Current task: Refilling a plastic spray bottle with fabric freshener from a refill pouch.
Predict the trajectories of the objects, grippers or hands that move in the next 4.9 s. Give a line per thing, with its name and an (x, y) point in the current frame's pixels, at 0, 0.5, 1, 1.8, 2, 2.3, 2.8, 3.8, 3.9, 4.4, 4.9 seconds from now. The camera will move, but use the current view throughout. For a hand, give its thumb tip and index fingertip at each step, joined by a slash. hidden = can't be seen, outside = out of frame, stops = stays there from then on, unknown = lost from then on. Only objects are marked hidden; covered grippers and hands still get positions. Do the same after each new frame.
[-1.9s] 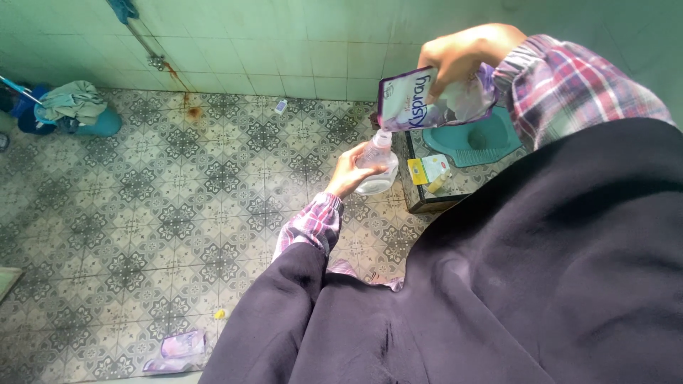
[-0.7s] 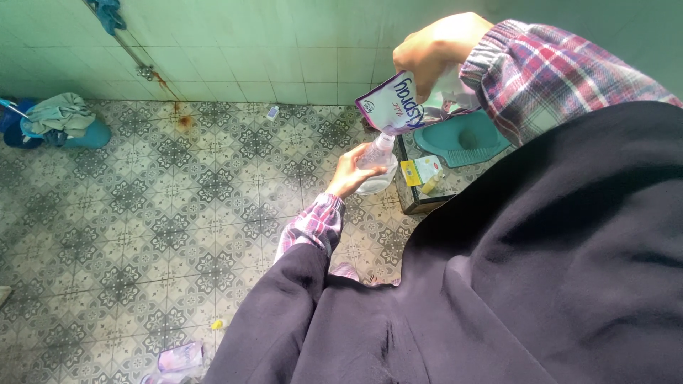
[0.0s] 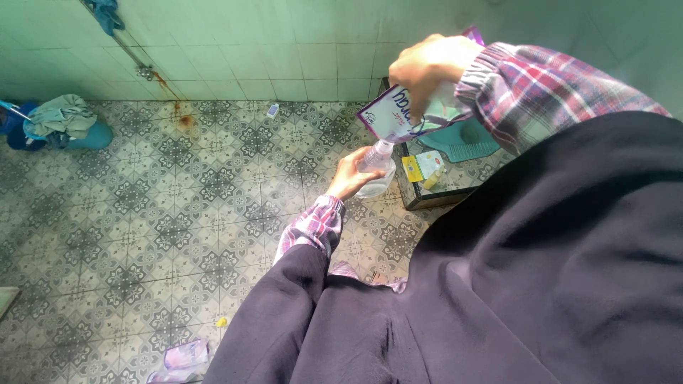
purple Kispray refill pouch: (411, 105) (419, 111) (419, 113) (431, 143) (427, 147) (407, 166) (405, 163) (394, 150) (396, 148) (411, 137) (443, 94)
left hand: (383, 175)/(377, 149) (385, 179)/(379, 153) (383, 182)/(376, 155) (376, 184)/(371, 157) (379, 190)/(379, 160) (383, 192)/(385, 165) (387, 189)/(380, 165) (375, 174)/(369, 153) (375, 173)/(368, 153) (372, 178)/(365, 154) (380, 182)/(371, 158)
right hand: (425, 124)/(413, 100) (420, 124)/(415, 104) (417, 119)/(413, 104) (429, 142)/(430, 129) (425, 149)/(426, 131) (403, 169)/(400, 151) (406, 157)/(408, 150) (422, 173)/(408, 163) (425, 170)/(411, 158) (441, 157)/(432, 146) (491, 71)/(482, 74)

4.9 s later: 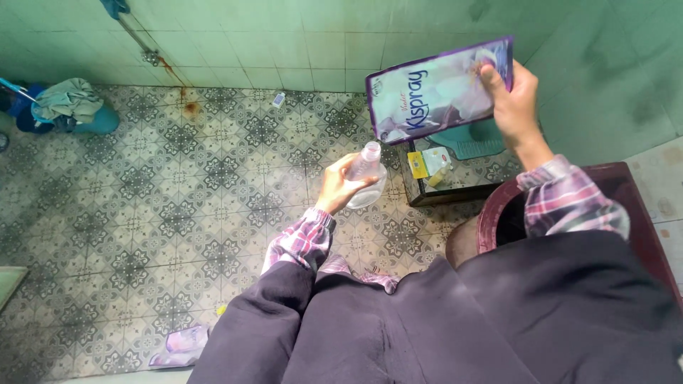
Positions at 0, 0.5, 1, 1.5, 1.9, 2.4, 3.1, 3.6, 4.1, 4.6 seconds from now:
purple Kispray refill pouch: (440, 92) (420, 81) (413, 83) (407, 88) (402, 101) (399, 109) stops
right hand: (488, 69)/(480, 71) (457, 53)/(458, 51) (444, 57)/(450, 50) (434, 68)/(447, 58) (429, 85)/(439, 73) (427, 103)/(449, 84) (433, 107)/(447, 85) (435, 128)/(431, 90) (435, 122)/(429, 87) (433, 115)/(438, 84)

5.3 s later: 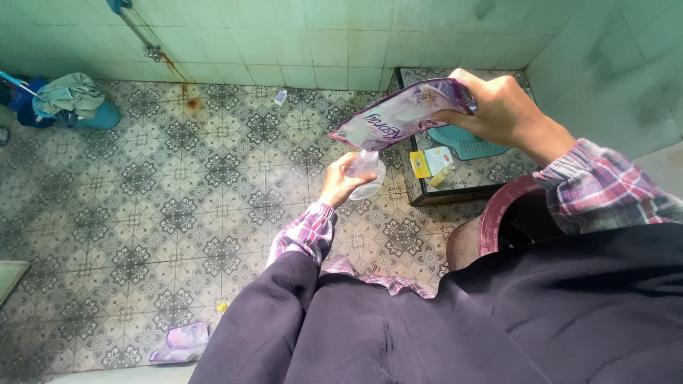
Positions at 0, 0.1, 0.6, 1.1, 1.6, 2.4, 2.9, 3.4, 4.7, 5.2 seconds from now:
right hand: (437, 118)/(444, 87) (437, 119)/(444, 87) (435, 121)/(442, 92) (433, 125)/(436, 108) (429, 121)/(426, 105) (427, 126)/(422, 114) (418, 125)/(422, 107) (422, 126)/(419, 111) (417, 125)/(420, 106) (422, 119)/(421, 102)

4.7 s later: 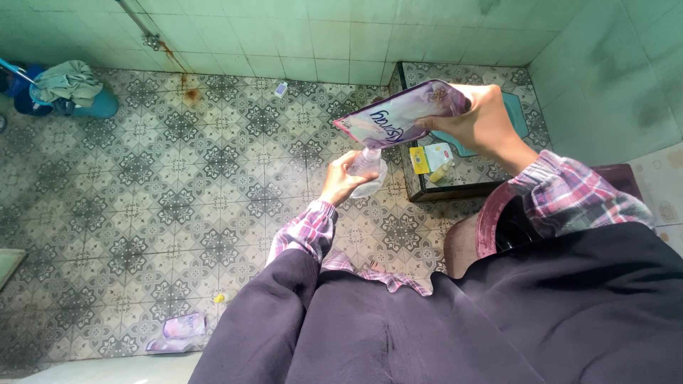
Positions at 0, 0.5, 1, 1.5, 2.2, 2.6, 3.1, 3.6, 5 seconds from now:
clear plastic spray bottle: (367, 173) (365, 172) (366, 174) (366, 173) (367, 175) (367, 175) (366, 176) (362, 184) (349, 214)
purple Kispray refill pouch: (401, 115) (409, 103) (404, 106) (404, 110) (402, 113) (405, 111) (400, 125) (407, 128) (458, 198)
left hand: (376, 177)/(369, 156) (375, 177)/(367, 156) (376, 177)/(368, 155) (376, 178)/(368, 157) (377, 178)/(368, 157) (377, 179)/(368, 157) (375, 182)/(367, 159) (372, 189)/(365, 167) (356, 224)/(358, 203)
right hand: (420, 122)/(424, 103) (425, 116)/(425, 99) (418, 112)/(425, 97) (422, 115)/(424, 105) (415, 118)/(421, 107) (411, 118)/(418, 104) (413, 127)/(416, 115) (416, 131)/(420, 122) (447, 220)/(454, 215)

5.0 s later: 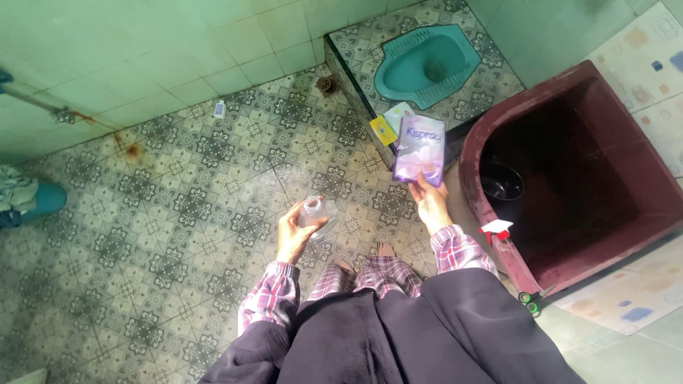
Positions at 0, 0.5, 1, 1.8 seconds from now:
clear plastic spray bottle: (316, 215) (337, 190) (353, 135) (352, 119)
purple Kispray refill pouch: (419, 149) (441, 158) (404, 137) (402, 107)
left hand: (327, 222)/(320, 201) (350, 196)/(343, 175) (362, 141)/(355, 125) (358, 124)/(353, 109)
right hand: (416, 176)/(422, 168) (452, 176)/(449, 174) (411, 157)/(414, 151) (387, 144)/(392, 141)

